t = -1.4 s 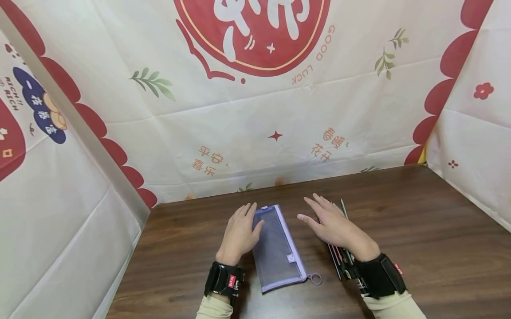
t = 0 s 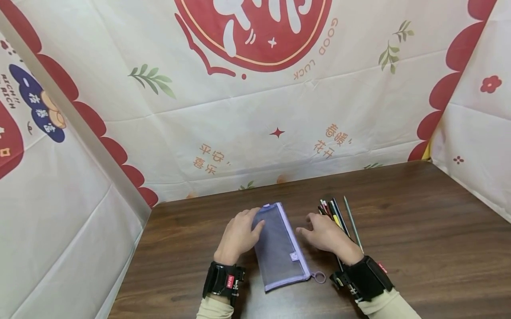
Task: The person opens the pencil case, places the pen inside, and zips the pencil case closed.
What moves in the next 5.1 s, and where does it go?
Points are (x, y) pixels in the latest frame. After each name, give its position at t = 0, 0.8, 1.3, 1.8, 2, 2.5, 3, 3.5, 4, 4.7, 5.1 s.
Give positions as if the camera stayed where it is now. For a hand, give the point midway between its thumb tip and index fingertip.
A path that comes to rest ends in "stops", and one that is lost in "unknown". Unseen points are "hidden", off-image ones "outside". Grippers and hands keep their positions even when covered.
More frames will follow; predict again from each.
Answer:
purple mesh pencil case: (280, 248) (280, 248) (280, 248) (280, 248) (280, 247) (281, 249) (286, 248) (289, 242) (287, 231) stops
left hand: (271, 215) (273, 216) (273, 216) (274, 216) (275, 217) (277, 219) (280, 219) (288, 218) (293, 218) (288, 225) (286, 224)
right hand: (310, 224) (308, 236) (305, 237) (303, 241) (302, 242) (301, 238) (303, 231) (303, 223) (299, 219) (295, 224) (296, 227)

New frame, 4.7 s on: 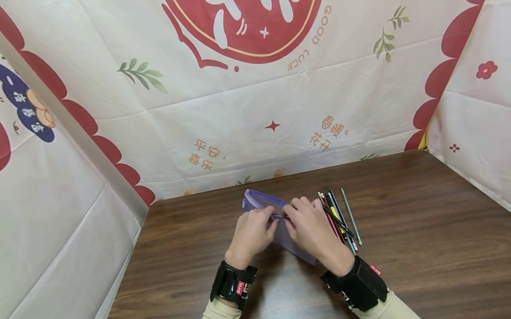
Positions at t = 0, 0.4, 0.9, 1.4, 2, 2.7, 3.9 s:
right hand: (292, 218) (293, 221) (294, 225) (301, 219) (301, 216) (322, 202) (336, 212)

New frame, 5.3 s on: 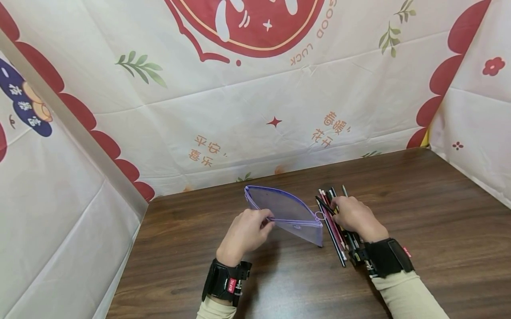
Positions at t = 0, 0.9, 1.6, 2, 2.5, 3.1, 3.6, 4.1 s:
black pen: (332, 212) (329, 205) (326, 195) (322, 188) (320, 184) (319, 181) (316, 181) (310, 183)
right hand: (341, 215) (337, 205) (334, 197) (331, 190) (330, 186) (327, 182) (322, 182) (316, 183)

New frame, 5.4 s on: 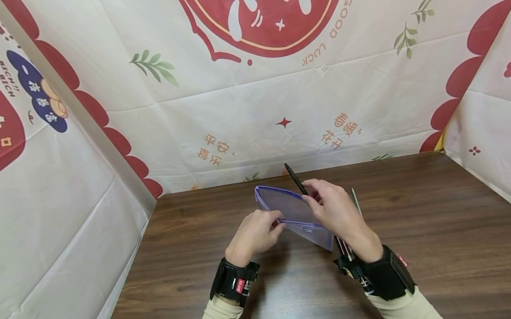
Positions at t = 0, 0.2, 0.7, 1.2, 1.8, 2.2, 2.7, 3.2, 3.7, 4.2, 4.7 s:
black pen: (305, 192) (304, 194) (303, 198) (302, 202) (301, 202) (301, 205) (301, 207) hidden hidden hidden hidden
right hand: (311, 192) (310, 194) (309, 199) (308, 204) (308, 205) (308, 208) (308, 211) (309, 210) (313, 202) (329, 197) (338, 198)

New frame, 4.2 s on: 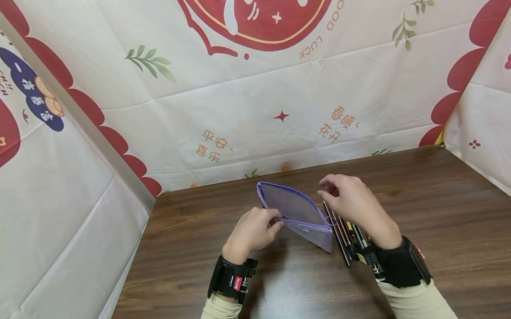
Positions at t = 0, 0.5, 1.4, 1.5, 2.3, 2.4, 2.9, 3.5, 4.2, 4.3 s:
right hand: (327, 192) (336, 193) (340, 195) (341, 195) (344, 198) (346, 199) (350, 206) (358, 210) stops

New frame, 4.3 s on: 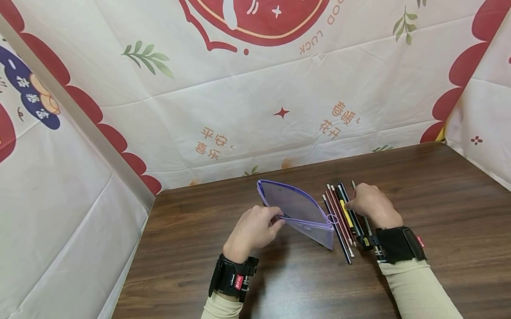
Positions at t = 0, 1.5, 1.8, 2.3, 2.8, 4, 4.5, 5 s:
black pen with yellow grip: (348, 217) (348, 212) (347, 212) (348, 209) (348, 208) (347, 205) (346, 202) (346, 199)
right hand: (360, 208) (357, 209) (355, 209) (355, 206) (355, 206) (355, 203) (355, 199) (353, 196)

